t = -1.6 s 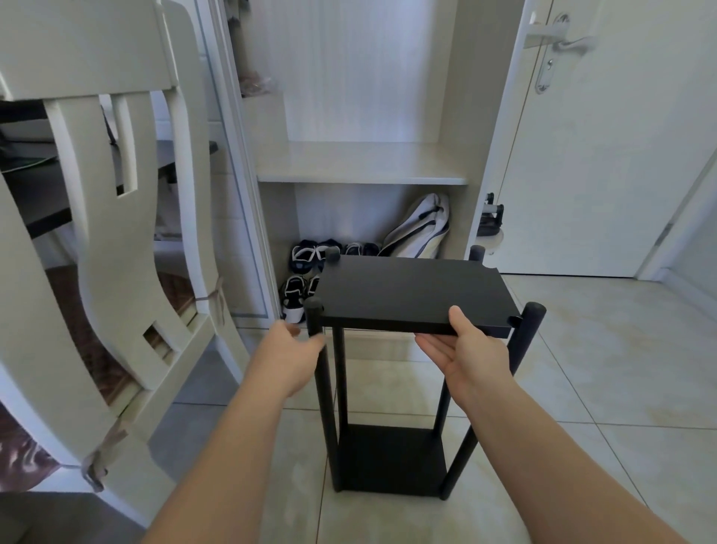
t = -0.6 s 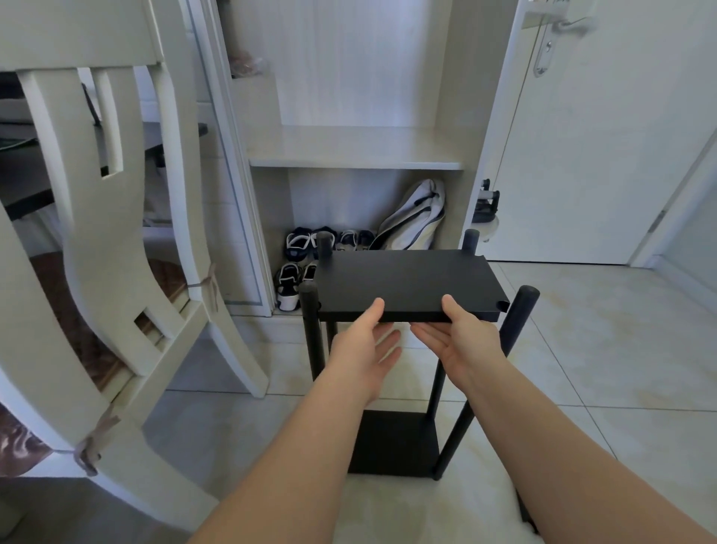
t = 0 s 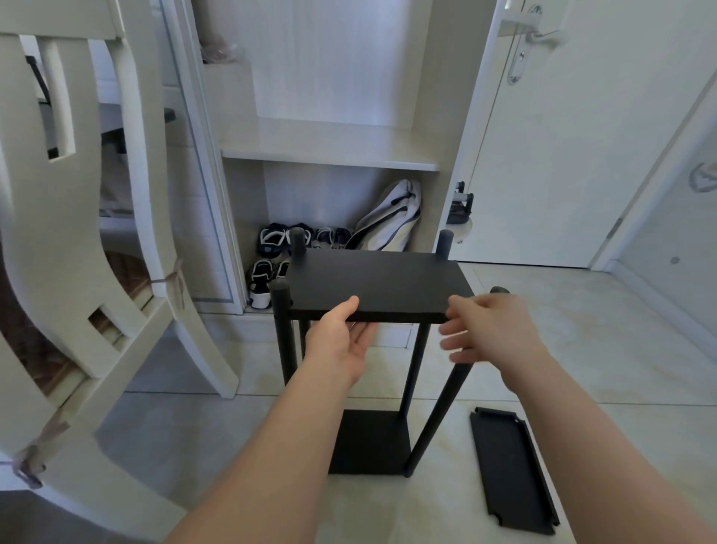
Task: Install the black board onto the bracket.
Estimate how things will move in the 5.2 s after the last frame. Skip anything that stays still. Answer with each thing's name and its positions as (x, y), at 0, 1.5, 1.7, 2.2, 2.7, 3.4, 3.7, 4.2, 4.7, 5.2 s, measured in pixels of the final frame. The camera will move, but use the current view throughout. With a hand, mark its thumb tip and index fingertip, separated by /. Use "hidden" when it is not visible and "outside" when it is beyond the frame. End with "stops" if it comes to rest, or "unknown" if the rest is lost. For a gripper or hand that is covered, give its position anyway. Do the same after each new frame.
black shelf board: (375, 285) (376, 284) (366, 285) (379, 298) (376, 339) (371, 368) (372, 375) (371, 377) (369, 371) (358, 364)
black four-pole bracket with base: (372, 428) (371, 425) (368, 437) (368, 437) (368, 437) (368, 437) (368, 437) (349, 431) (352, 436) (351, 330)
left hand: (362, 302)/(356, 302) (362, 302)/(357, 301) (360, 303)/(357, 303) (361, 318)/(361, 317) (355, 361)/(350, 371) (351, 388)/(346, 401) (353, 389)/(348, 410) (317, 382)/(301, 377) (308, 370)/(303, 370) (333, 331)/(321, 310)
right hand: (453, 303)/(447, 317) (473, 237)/(455, 223) (451, 284)/(441, 286) (401, 317)/(393, 324) (391, 361)/(387, 364) (385, 389)/(383, 394) (386, 396)/(382, 401) (388, 400)/(385, 404) (389, 391)/(383, 399) (412, 358)/(410, 337)

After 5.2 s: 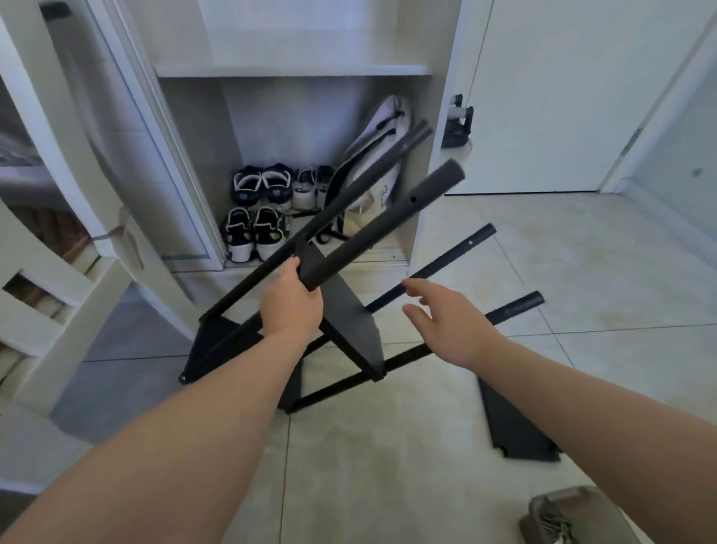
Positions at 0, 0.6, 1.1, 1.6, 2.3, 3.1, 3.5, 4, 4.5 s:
black shelf board: (345, 314) (360, 358) (387, 364) (375, 355) (375, 353) (376, 360) (375, 360) (369, 359) (352, 361)
black four-pole bracket with base: (319, 275) (389, 310) (391, 338) (378, 347) (366, 356) (361, 369) (357, 368) (353, 369) (338, 371)
left hand: (311, 278)/(296, 255) (370, 316)/(362, 281) (388, 319)/(374, 330) (388, 332)/(379, 334) (384, 337)/(376, 343) (386, 349)/(376, 357) (380, 348)/(377, 358) (371, 351)/(369, 364) (353, 350)/(350, 364)
right hand: (406, 302)/(403, 278) (427, 306)/(434, 297) (451, 338)/(451, 324) (446, 347)/(449, 337) (445, 356)/(445, 351) (445, 369)/(448, 366) (444, 367)/(448, 366) (437, 370)/(442, 371) (418, 370)/(424, 366)

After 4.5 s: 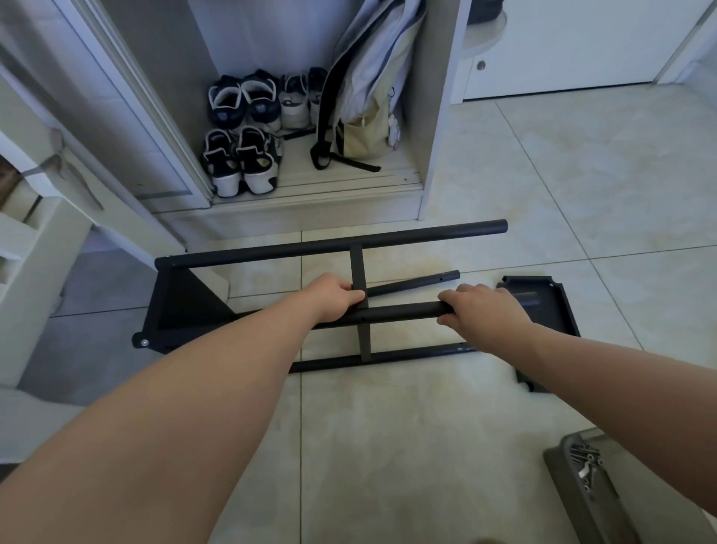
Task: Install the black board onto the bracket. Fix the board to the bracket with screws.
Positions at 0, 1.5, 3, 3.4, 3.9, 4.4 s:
black four-pole bracket with base: (345, 317) (306, 307) stops
translucent plastic hardware box: (622, 491) (643, 528) (639, 461) (612, 458) stops
silver screw: hidden hidden hidden hidden (590, 310) (388, 327)
left hand: (361, 293)/(359, 308) (602, 446)/(594, 444) (573, 421)/(575, 425) (577, 422)/(569, 422) (460, 371)/(453, 377) (334, 342)/(337, 342)
right hand: (439, 312)/(446, 307) (638, 473)/(637, 469) (577, 438)/(574, 430) (631, 433)/(619, 430) (588, 326)/(574, 328) (406, 326)/(397, 330)

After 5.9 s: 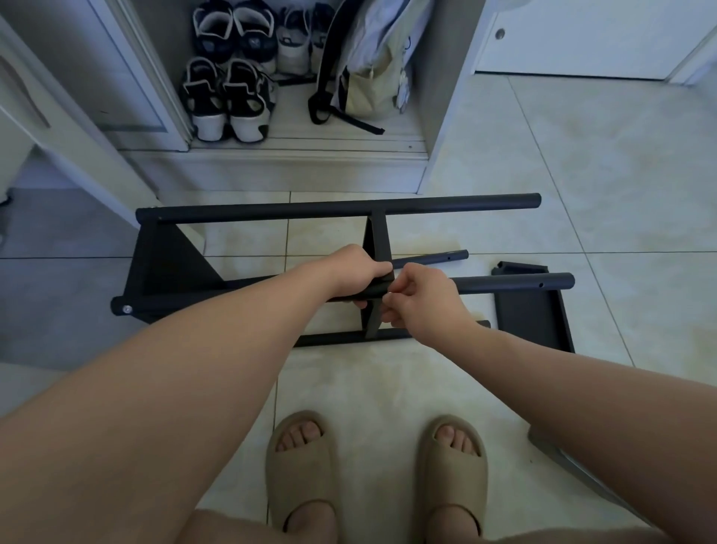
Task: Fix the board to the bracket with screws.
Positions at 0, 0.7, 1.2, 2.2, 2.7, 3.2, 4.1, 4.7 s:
black shelf board: (376, 276) (377, 272) (373, 274) (357, 283) stops
black four-pole bracket with base: (353, 293) (364, 289) (359, 292) (300, 276) stops
translucent plastic hardware box: (577, 462) (577, 462) (577, 462) (577, 462) (613, 457) (609, 454) (615, 450) (618, 449)
left hand: (389, 266)/(376, 289) (387, 265)/(376, 286) (383, 266)/(369, 287) (591, 417)/(604, 382) (568, 456)/(564, 443) (559, 444)/(553, 435) (563, 443)/(559, 435) (566, 443)/(561, 434)
right hand: (394, 297)/(395, 298) (383, 288)/(397, 276) (382, 290)/(388, 282) (634, 418)/(634, 374) (578, 434)/(568, 412) (568, 413)/(563, 408) (559, 406)/(551, 397) (568, 420)/(556, 407)

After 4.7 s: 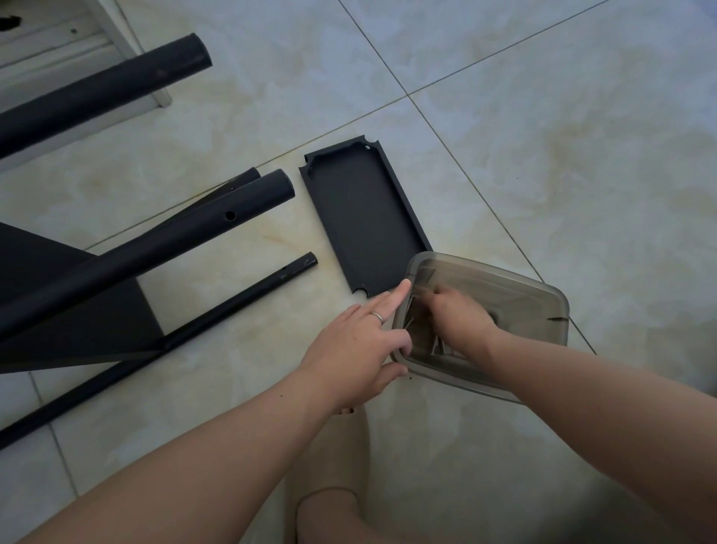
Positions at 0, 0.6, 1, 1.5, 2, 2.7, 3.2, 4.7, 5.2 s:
black shelf board: (67, 308) (67, 308) (67, 308) (67, 308) (67, 308) (67, 308) (67, 308) (115, 303) (125, 302)
black four-pole bracket with base: (67, 289) (67, 289) (67, 289) (67, 289) (67, 289) (67, 289) (67, 289) (175, 345) (179, 353)
small silver nut: hidden hidden hidden hidden hidden (383, 285) outside hidden hidden
left hand: (409, 366)/(404, 356) (396, 356)/(411, 324) (405, 353)/(398, 316) (405, 330)/(399, 324) (408, 330)/(400, 323) (327, 254)/(359, 279) outside outside (10, 380)/(0, 391)
right hand: (435, 311)/(422, 301) (445, 305)/(432, 301) (460, 326)/(453, 327) (442, 301)/(439, 301) (458, 305)/(448, 299) (397, 293)/(382, 290) unknown

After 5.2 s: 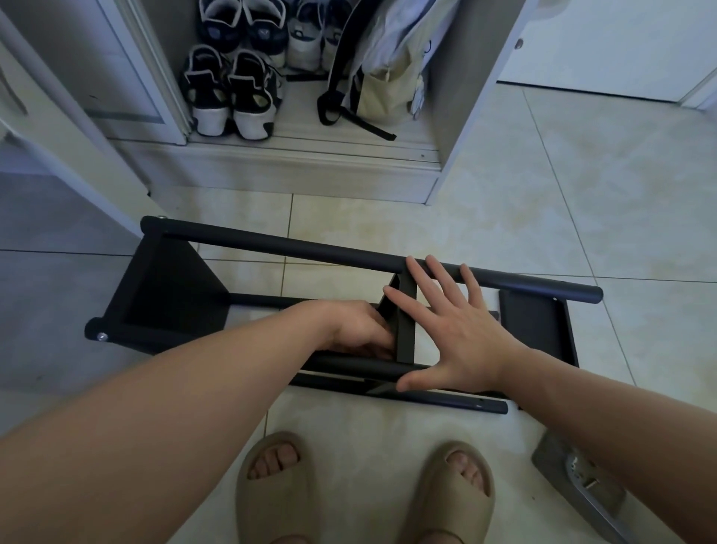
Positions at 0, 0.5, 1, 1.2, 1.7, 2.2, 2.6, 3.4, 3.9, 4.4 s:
black four-pole bracket with base: (347, 365) (350, 370) (354, 370) (353, 371) (352, 371) (350, 371) (350, 371) (348, 380) stops
left hand: (390, 349)/(393, 353) (391, 350)/(398, 356) (383, 348)/(396, 344) (385, 352)/(394, 347) (393, 347)/(397, 351) (394, 361)/(402, 364) (391, 361)/(399, 364) (394, 367)/(401, 371) (392, 370)/(401, 375) (392, 372)/(404, 375)
right hand: (392, 383)/(387, 284) (390, 384)/(386, 290) (388, 384)/(386, 294) (388, 383)/(387, 295) (388, 383)/(387, 293) (389, 382)/(387, 294) (387, 382)/(387, 294) (386, 391)/(386, 301) (386, 399)/(386, 304) (386, 402)/(387, 306)

